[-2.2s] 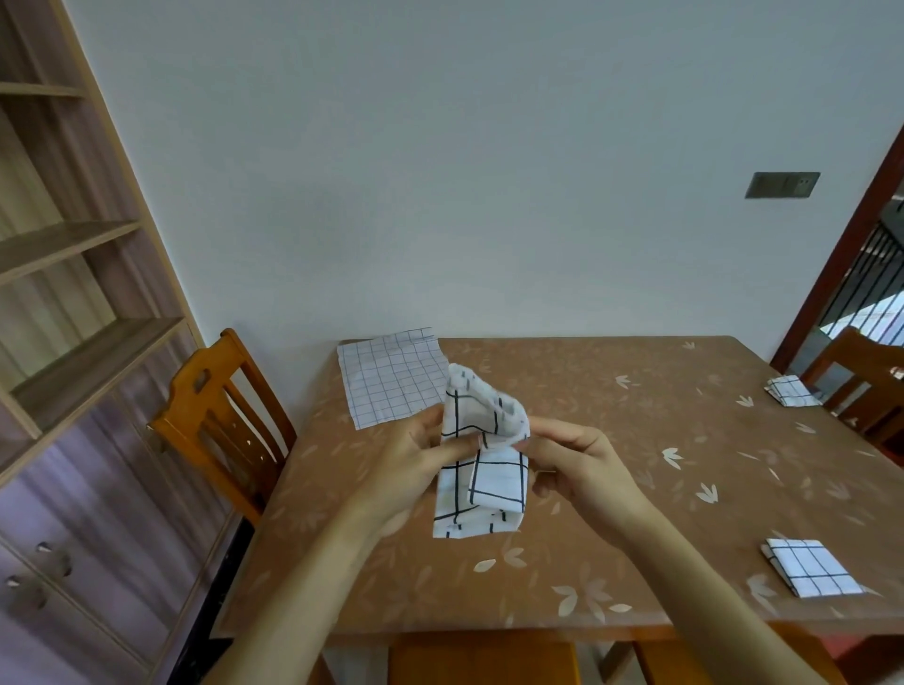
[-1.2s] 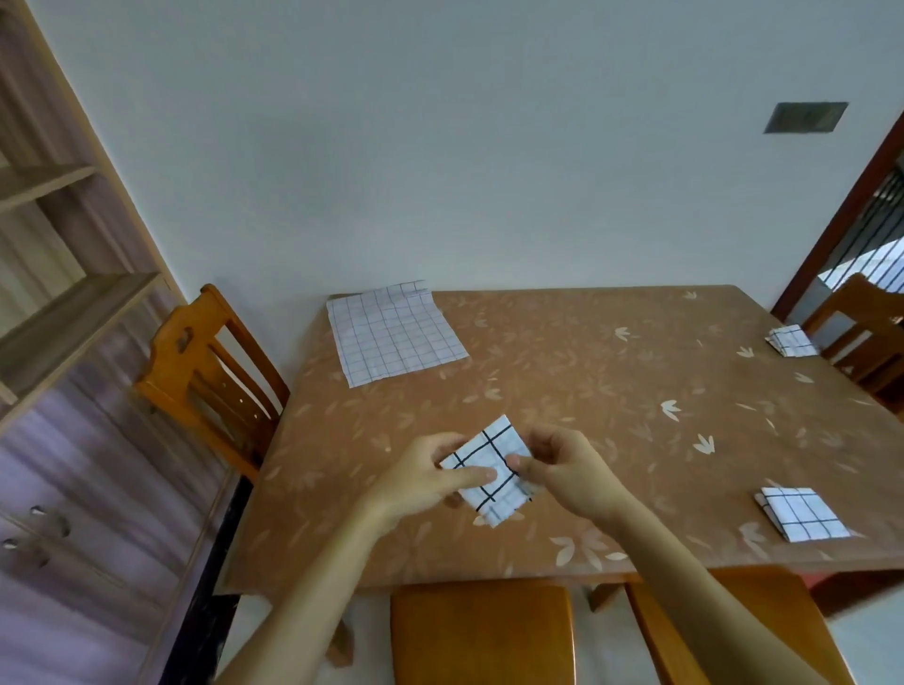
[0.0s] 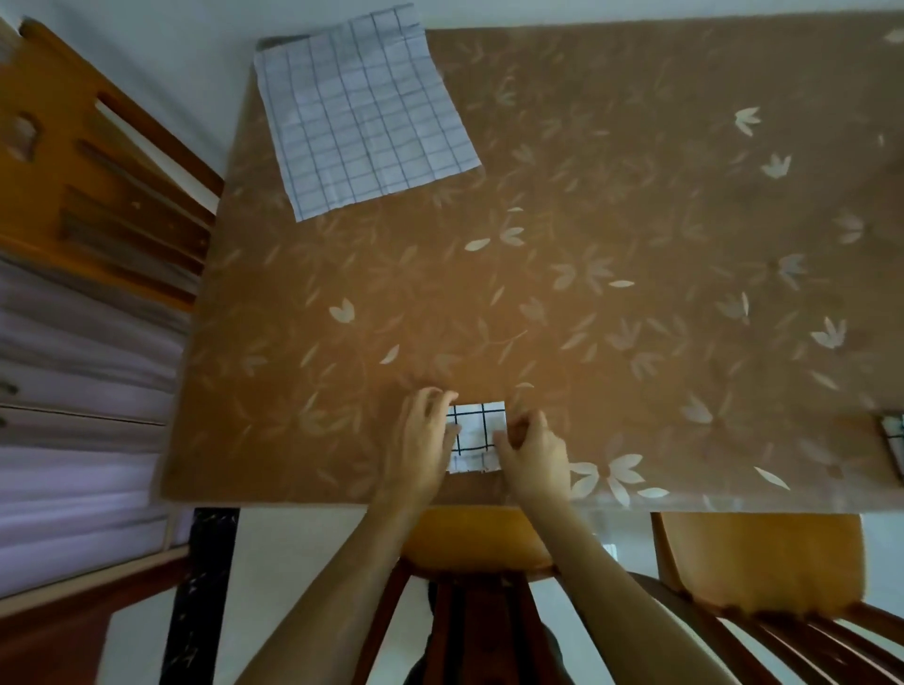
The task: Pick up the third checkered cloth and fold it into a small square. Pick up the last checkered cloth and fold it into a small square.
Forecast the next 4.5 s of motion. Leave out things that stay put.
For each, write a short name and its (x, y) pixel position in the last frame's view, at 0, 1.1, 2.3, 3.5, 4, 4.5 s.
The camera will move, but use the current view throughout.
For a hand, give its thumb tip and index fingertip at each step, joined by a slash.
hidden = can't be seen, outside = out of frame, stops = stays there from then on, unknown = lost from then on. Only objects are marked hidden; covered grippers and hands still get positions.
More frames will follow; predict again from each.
white checkered cloth: (363, 117) (363, 117) (363, 117) (363, 117) (311, 180) (304, 284)
left hand: (451, 425)/(452, 398) (245, 522)/(256, 494) outside (313, 204)/(325, 191) (291, 217)/(307, 217) (241, 134)/(286, 76)
right hand: (504, 430)/(513, 430) (373, 506)/(387, 489) (102, 307)/(145, 298) (308, 217)/(310, 222) (319, 195)/(310, 195) (266, 198)/(238, 171)

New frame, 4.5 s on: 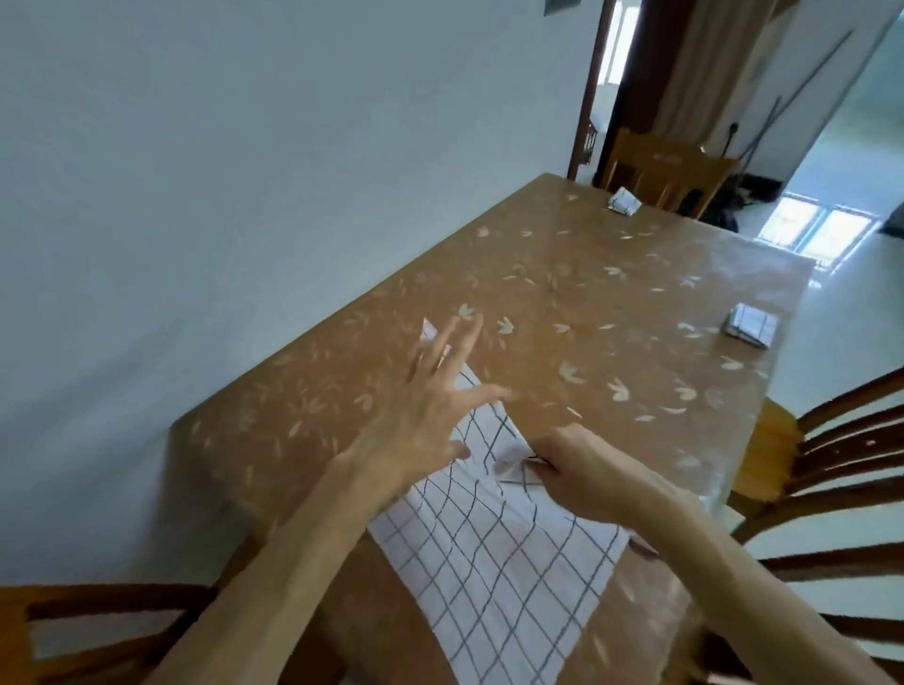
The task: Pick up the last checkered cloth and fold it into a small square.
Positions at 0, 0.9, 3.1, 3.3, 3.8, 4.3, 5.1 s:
white checkered cloth: (497, 530) (464, 437) (346, 300) (351, 301) (345, 420) (393, 446) (420, 467)
left hand: (470, 445)/(510, 385) (461, 318)/(488, 288) outside outside (318, 311)/(316, 284) (260, 389)/(279, 340) (213, 408)/(306, 306)
right hand: (541, 460)/(495, 466) (585, 347)/(547, 333) (527, 489)/(531, 522) (505, 482)/(524, 510) (466, 454)/(549, 251) (524, 362)/(508, 328) (612, 382)/(544, 355)

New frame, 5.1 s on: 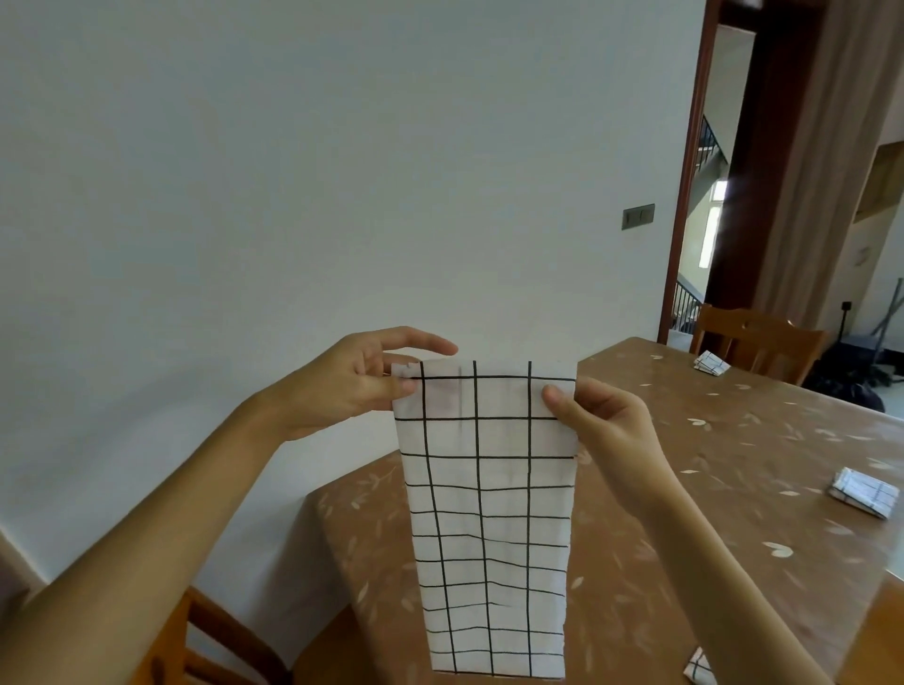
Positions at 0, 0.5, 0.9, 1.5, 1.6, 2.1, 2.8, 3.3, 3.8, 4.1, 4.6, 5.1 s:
white checkered cloth: (487, 516) (511, 507) (507, 498) (500, 480) (497, 477) (485, 529) (491, 502) (497, 486) (493, 490) (505, 511) (472, 495) (474, 498)
left hand: (415, 385)/(450, 355) (431, 406)/(441, 386) (428, 385)/(439, 379) (429, 401)/(433, 395) (427, 398)/(433, 389) (396, 394)/(427, 403) (428, 398)/(433, 359) (423, 379)/(427, 359) (420, 391)/(419, 384) (424, 439)/(429, 409) (392, 391)/(422, 375) (413, 417)/(420, 387)
right hand: (547, 381)/(548, 400) (570, 367)/(544, 375) (591, 360)/(569, 360) (545, 405)/(537, 402) (551, 405)/(542, 401) (593, 413)/(553, 412) (558, 420)/(559, 367) (548, 426)/(546, 403) (547, 416)/(538, 396) (564, 419)/(550, 399) (586, 423)/(538, 422) (585, 417)/(544, 402)

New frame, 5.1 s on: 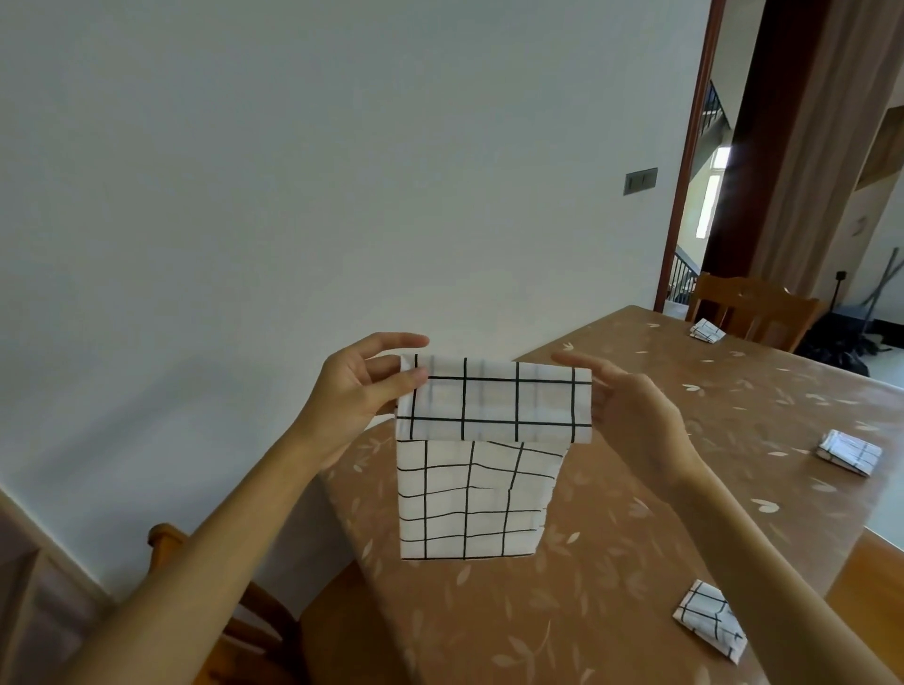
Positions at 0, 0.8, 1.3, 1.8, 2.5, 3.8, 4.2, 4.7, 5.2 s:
white checkered cloth: (484, 452) (477, 495) (497, 502) (474, 453) (495, 462) (509, 459) (525, 512) (519, 474) (483, 458)
left hand: (423, 373)/(430, 344) (433, 417)/(439, 402) (405, 425)/(434, 418) (414, 414)/(424, 380) (437, 423)/(441, 387) (446, 418)/(462, 411) (444, 410)/(507, 474) (495, 519)/(493, 449) (500, 504)/(473, 451)
right hand: (595, 372)/(553, 359) (531, 438)/(524, 427) (554, 439)/(534, 423) (566, 388)/(514, 403) (552, 430)/(539, 398) (556, 445)/(550, 420) (563, 446)/(546, 440) (573, 432)/(554, 423) (509, 507)/(517, 470)

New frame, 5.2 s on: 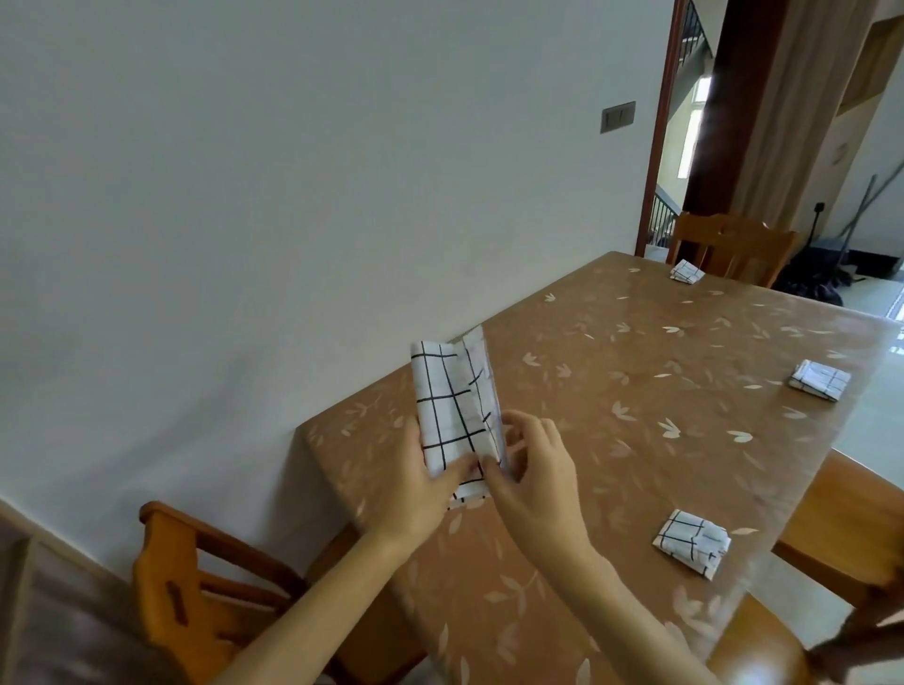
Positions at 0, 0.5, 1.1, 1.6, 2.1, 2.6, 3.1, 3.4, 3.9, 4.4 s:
white checkered cloth: (458, 412) (418, 430) (420, 405) (417, 419) (439, 426) (443, 441) (442, 465) (437, 471) (394, 515) (399, 522)
left hand: (477, 456)/(447, 407) (425, 445)/(428, 431) (415, 409)/(416, 401) (413, 415)/(421, 399) (409, 409)/(416, 408) (410, 419)/(414, 412) (414, 436)/(414, 428) (420, 449)/(419, 443) (377, 498)/(368, 500) (388, 526)/(392, 498)
right hand: (485, 457)/(491, 422) (459, 461)/(443, 439) (396, 438)/(408, 428) (423, 393)/(419, 404) (438, 414)/(438, 406) (446, 428)/(440, 418) (429, 448)/(443, 437) (423, 445)/(437, 450) (403, 494)/(410, 512) (399, 518)/(396, 498)

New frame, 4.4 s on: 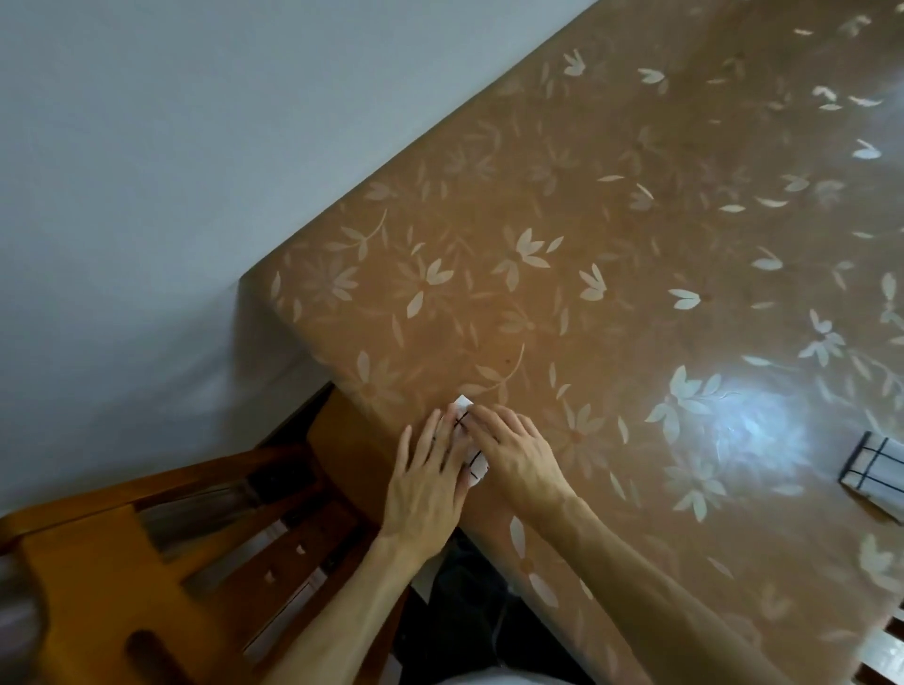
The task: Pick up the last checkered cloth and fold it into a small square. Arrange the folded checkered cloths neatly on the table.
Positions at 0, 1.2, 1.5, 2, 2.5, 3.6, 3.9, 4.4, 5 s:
white checkered cloth: (877, 475) (877, 475) (877, 475) (877, 475) (877, 475) outside outside (903, 479) (896, 473)
white checkered cloth: (465, 438) (436, 432) stops
left hand: (466, 468)/(460, 419) (438, 477)/(427, 424) (436, 477)/(428, 431) (587, 546)/(586, 532) outside outside (897, 489)/(894, 480) (847, 483)/(899, 451) outside
right hand: (479, 454)/(470, 422) (436, 465)/(442, 417) (446, 461)/(461, 443) (634, 544)/(617, 518) outside outside outside outside outside

